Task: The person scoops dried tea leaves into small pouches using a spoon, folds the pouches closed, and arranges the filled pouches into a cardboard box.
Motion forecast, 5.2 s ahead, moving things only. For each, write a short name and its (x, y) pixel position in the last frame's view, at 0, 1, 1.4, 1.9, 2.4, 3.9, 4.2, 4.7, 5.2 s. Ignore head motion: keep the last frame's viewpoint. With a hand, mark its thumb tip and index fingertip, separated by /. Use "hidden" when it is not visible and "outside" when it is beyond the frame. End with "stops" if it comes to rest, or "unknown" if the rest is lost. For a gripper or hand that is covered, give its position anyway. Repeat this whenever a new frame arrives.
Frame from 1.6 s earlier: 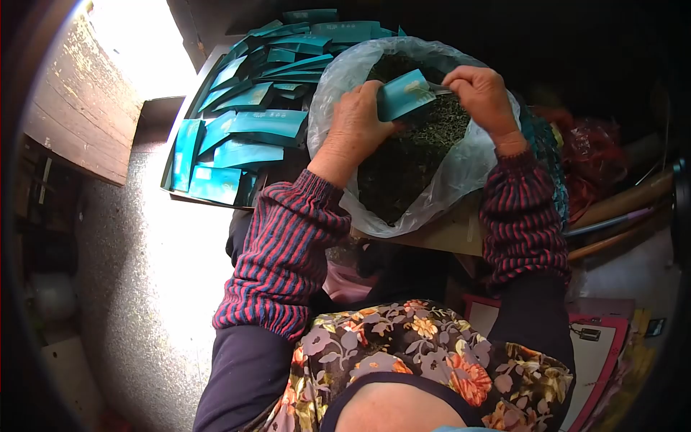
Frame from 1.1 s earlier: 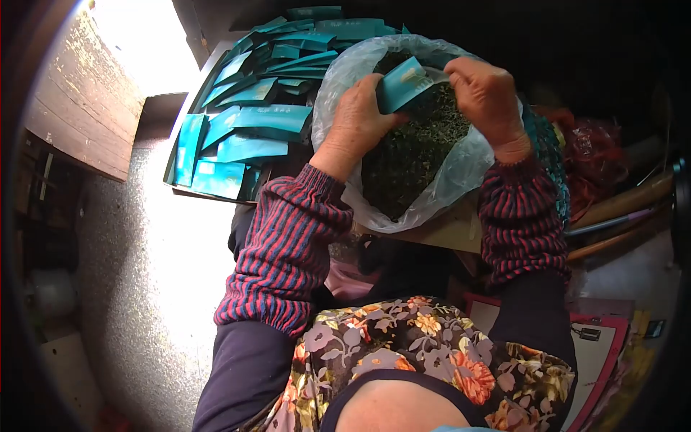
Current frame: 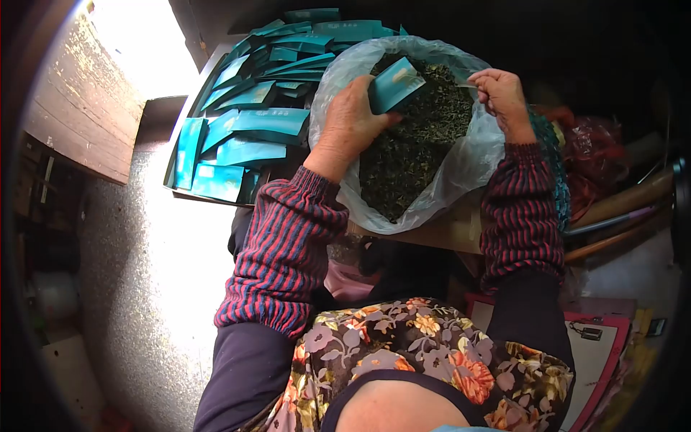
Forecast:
clear plastic spoon: (451, 85) (431, 72) (439, 109) (424, 127) stops
teal tea pouch: (393, 87) (393, 86) (395, 84) (392, 87) (412, 63) (402, 92) (400, 89) (403, 88) (547, 88)
left hand: (397, 119)/(374, 82) (398, 118)/(375, 78) (402, 117)/(377, 78) (393, 119)/(375, 76) (395, 88)/(367, 69) (414, 127)/(403, 108) (413, 124)/(402, 108) (410, 120)/(405, 106) (407, 122)/(403, 95)
right hand: (476, 79)/(468, 80) (449, 67)/(443, 64) (459, 105)/(455, 107) (411, 83)/(412, 81) (451, 54)/(447, 55) (427, 95)/(415, 73) (432, 94)/(420, 75) (444, 84)/(438, 77) (579, 102)/(578, 101)

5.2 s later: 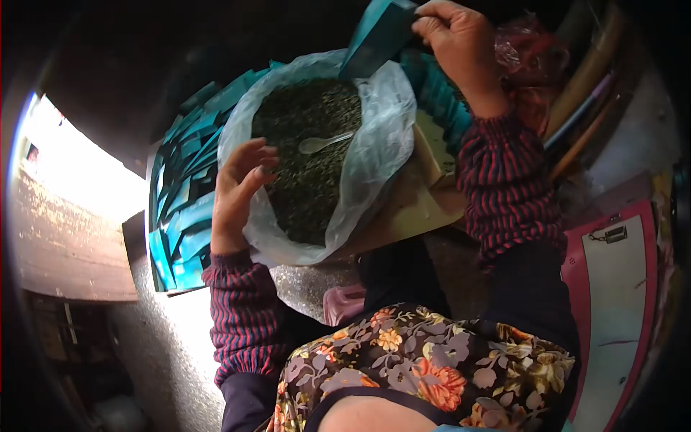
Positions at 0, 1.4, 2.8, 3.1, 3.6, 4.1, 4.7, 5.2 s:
teal tea pouch: (377, 36) (415, 74) hidden hidden hidden hidden hidden hidden
teal tea pouch: hidden hidden (200, 126) (202, 119) (204, 131) (221, 148) (237, 149) (239, 160)
left hand: (264, 169)/(263, 141) (283, 171)/(280, 147) (192, 154)/(189, 148) (182, 157)/(177, 151) (224, 158)/(171, 140) (249, 165)/(209, 144) (260, 178)/(228, 145) (267, 184)/(250, 149)
right hand: (422, 19)/(422, 20) (432, 70)/(428, 67) (206, 115)/(208, 115) (213, 103)/(213, 103) (232, 98)/(212, 80) (236, 108)/(226, 88) (261, 127)/(252, 128) (258, 154)/(244, 150)

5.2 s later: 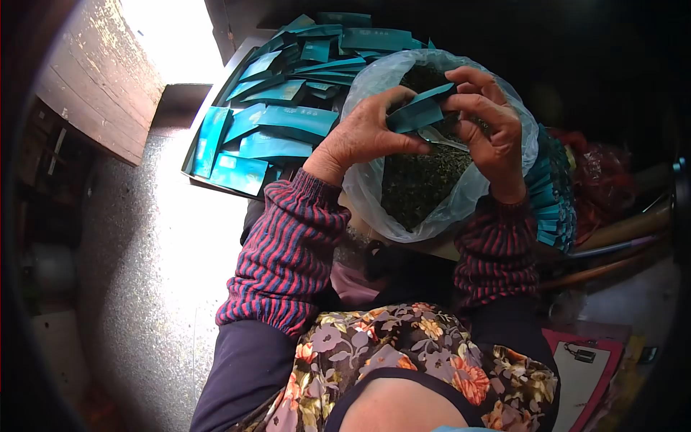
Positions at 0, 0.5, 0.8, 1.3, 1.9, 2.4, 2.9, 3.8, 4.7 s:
clear plastic spoon: (441, 139) (441, 139) (441, 139) (441, 139) (434, 136) (442, 116) (430, 133) (455, 121) hidden
teal tea pouch: (420, 110) (418, 102) (420, 100) (426, 98) (412, 80) (405, 75) (409, 89) (417, 113) (405, 101)
left hand: (423, 150)/(420, 106) (423, 145)/(405, 94) (423, 144)/(407, 85) (425, 134)/(407, 91) (415, 118)/(402, 77) (412, 115)/(394, 71) (409, 121)/(389, 77) (405, 136)/(398, 94) (401, 127)/(384, 91)
right hand: (453, 124)/(449, 111) (440, 119)/(442, 109) (445, 110)/(446, 102) (478, 109)/(473, 94) (457, 143)/(459, 143) (459, 122)/(463, 125) (438, 130)/(435, 135) (468, 118)/(461, 123) (435, 105)/(436, 107)

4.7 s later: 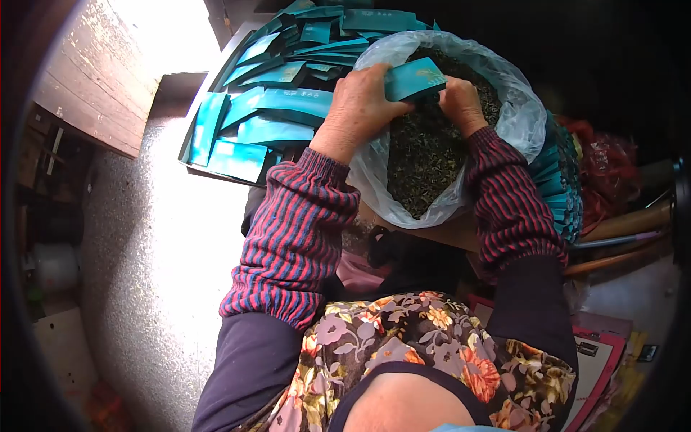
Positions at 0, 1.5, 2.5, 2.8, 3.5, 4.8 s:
clear plastic spoon: hidden (472, 75) (448, 108) (474, 95) (459, 89) (476, 100)
right hand: (440, 87)/(442, 89) (493, 82)/(488, 73) (463, 104)/(453, 104) (493, 91)/(482, 90) (471, 85)/(464, 82) (489, 95)/(479, 94)

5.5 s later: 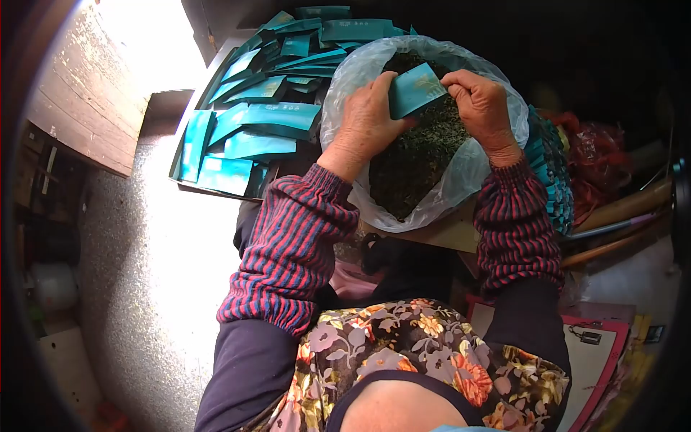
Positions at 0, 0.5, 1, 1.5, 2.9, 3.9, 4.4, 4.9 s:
clear plastic spoon: (457, 86) (460, 70) (412, 111) (457, 97) (442, 131) (432, 129) stops
teal tea pouch: (413, 91) (411, 89) (404, 82) (403, 86) (406, 83) (415, 66) (413, 66) (406, 97)
left hand: (412, 120)/(396, 77) (410, 121)/(389, 80) (404, 115)/(379, 74) (403, 117)/(381, 77) (408, 117)/(384, 71) (394, 77)/(371, 70) (407, 87)/(383, 70) (423, 140)/(420, 106)
right hand: (450, 82)/(445, 79) (485, 72)/(480, 65) (424, 103)/(418, 103) (475, 91)/(465, 90) (460, 125)/(456, 127) (447, 60)/(444, 51) (451, 64)/(447, 55) (443, 94)/(432, 83)

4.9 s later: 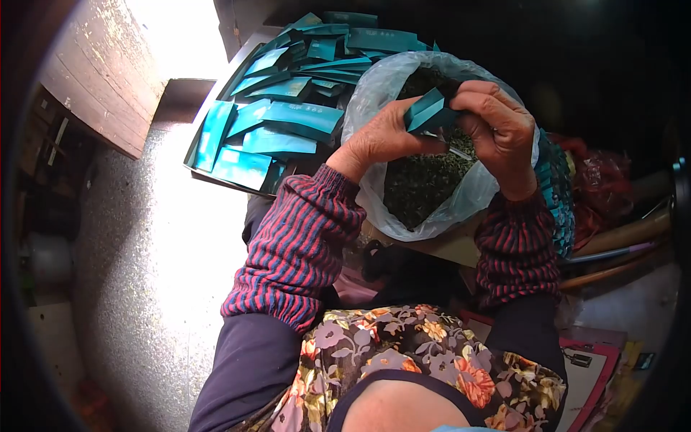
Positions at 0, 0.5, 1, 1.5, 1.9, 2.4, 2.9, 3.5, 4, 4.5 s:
teal tea pouch: (431, 112) (425, 105) (432, 106) (565, 132) (550, 158) (531, 150) (532, 153) hidden hidden hidden
left hand: (442, 154)/(441, 122) (440, 135)/(434, 106) (437, 132)/(429, 114) (440, 150)/(439, 100) (444, 153)/(440, 110) (431, 152)/(435, 116) (431, 153)/(435, 121) (426, 151)/(432, 121) (426, 155)/(433, 125) (425, 156)/(433, 128)
right hand: (465, 113)/(458, 102) (448, 111)/(442, 90) (471, 108)/(470, 99) (591, 138)/(591, 135) (569, 154)/(567, 153) (542, 153)/(539, 153) (544, 156)/(541, 154) (549, 133)/(547, 130) (514, 115)/(513, 114) (532, 119)/(529, 116)

